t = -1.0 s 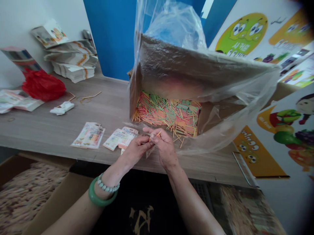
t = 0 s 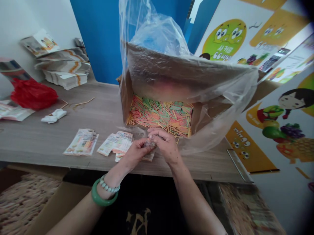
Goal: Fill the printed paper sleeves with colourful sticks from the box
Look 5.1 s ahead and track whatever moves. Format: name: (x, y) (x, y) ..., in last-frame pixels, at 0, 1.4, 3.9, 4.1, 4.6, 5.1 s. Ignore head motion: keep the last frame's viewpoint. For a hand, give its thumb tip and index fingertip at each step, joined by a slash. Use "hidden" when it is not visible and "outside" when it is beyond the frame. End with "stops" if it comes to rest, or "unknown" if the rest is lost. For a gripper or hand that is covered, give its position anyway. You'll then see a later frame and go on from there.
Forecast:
printed sleeve: (149, 151) (85, 147) (83, 140) stops
printed sleeve: hidden (120, 144) hidden (136, 148) (138, 145) (138, 148)
bunch of colourful sticks: hidden hidden (164, 128) (166, 128) (152, 129) (143, 136)
left hand: (158, 146)/(155, 147) (92, 137)/(96, 142) unknown
right hand: (151, 137)/(149, 137) (133, 145)/(132, 148) (161, 128)/(160, 127) (163, 127)/(163, 126) (153, 125)/(152, 126) (146, 129)/(147, 131)

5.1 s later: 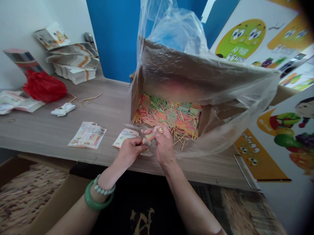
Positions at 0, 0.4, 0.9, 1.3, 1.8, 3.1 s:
printed sleeve: (146, 147) (146, 147) (147, 149) (159, 134) (148, 142) (94, 139)
left hand: (149, 146)/(142, 150) (149, 146)/(146, 149) (152, 145)/(149, 150) (163, 129)/(165, 129) (156, 137)/(156, 136) (125, 134)/(124, 136)
right hand: (155, 128)/(156, 130) (156, 131)/(156, 134) (150, 137)/(150, 138) (175, 121)/(174, 115) (153, 139)/(155, 144) (167, 141)/(162, 135)

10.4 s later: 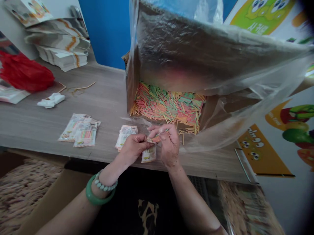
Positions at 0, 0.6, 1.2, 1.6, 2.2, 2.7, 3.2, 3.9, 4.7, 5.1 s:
printed sleeve: (149, 151) (147, 141) (100, 137) (93, 130) (91, 133) stops
printed sleeve: hidden hidden (127, 137) (128, 135) (141, 134) (150, 143) (142, 142) (145, 141) (148, 140) (150, 141)
bunch of colourful sticks: hidden hidden hidden hidden hidden hidden hidden (169, 135) (168, 128) (168, 125)
left hand: (155, 144)/(150, 146) (151, 134)/(154, 136) (108, 124)/(110, 129) (96, 123)/(95, 118) (147, 133)/(144, 130) (155, 139)/(149, 141) (148, 138)/(143, 139) (166, 133)/(168, 137) (154, 137)/(153, 137) (153, 139)/(146, 146)
right hand: (161, 129)/(159, 131) (153, 137)/(150, 128) (137, 138)/(138, 140) (136, 135)/(136, 132) (159, 134)/(156, 132) (190, 125)/(189, 122) unknown

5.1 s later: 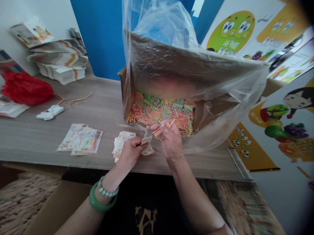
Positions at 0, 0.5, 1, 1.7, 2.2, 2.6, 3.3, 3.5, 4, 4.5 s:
printed sleeve: (147, 145) (146, 147) (148, 149) (150, 147) (150, 149) (150, 149) (108, 143) (94, 140) (93, 135) (91, 138)
printed sleeve: hidden hidden hidden hidden hidden hidden (126, 144) (126, 144) (127, 145) (143, 153)
bunch of colourful sticks: (161, 129) (153, 136) (153, 137) (151, 147) (149, 151) (149, 152) hidden hidden hidden hidden
left hand: (150, 143)/(143, 150) (150, 145)/(143, 151) (152, 147)/(149, 151) (155, 139)/(154, 145) (155, 140)/(156, 143) (154, 141)/(154, 145) (105, 133)/(108, 128) (92, 134)/(89, 127) (99, 135)/(96, 128) (149, 149)/(148, 151)
right hand: (162, 123)/(162, 125) (156, 129)/(155, 131) (153, 132)/(153, 134) (158, 124)/(148, 119) (154, 134)/(148, 130) (155, 135)/(151, 134) (142, 144)/(139, 142) (133, 144)/(134, 139) (137, 139)/(133, 142) (174, 155)/(165, 146)

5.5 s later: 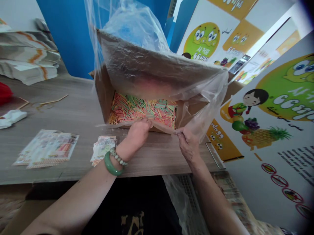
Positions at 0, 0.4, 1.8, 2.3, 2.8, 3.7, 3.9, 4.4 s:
printed sleeve: hidden hidden hidden hidden hidden (134, 148) (138, 148) (147, 142)
bunch of colourful sticks: hidden hidden hidden hidden hidden (145, 133) (153, 131) hidden
clear plastic box liner: (155, 80) (152, 81) (155, 87) stops
left hand: (143, 129)/(148, 130) (142, 131)/(147, 132) (141, 150)/(145, 152) (141, 150)/(144, 152) (135, 155)/(143, 154) (137, 147)/(137, 150) (140, 146)/(141, 148) (149, 138)/(148, 141)
right hand: (180, 134)/(176, 137) (178, 139)/(175, 140) (171, 129)/(174, 127) (164, 119)/(162, 119) (164, 118)/(163, 117) (143, 133)/(142, 132) (149, 130)/(148, 130) (142, 135)/(142, 136)

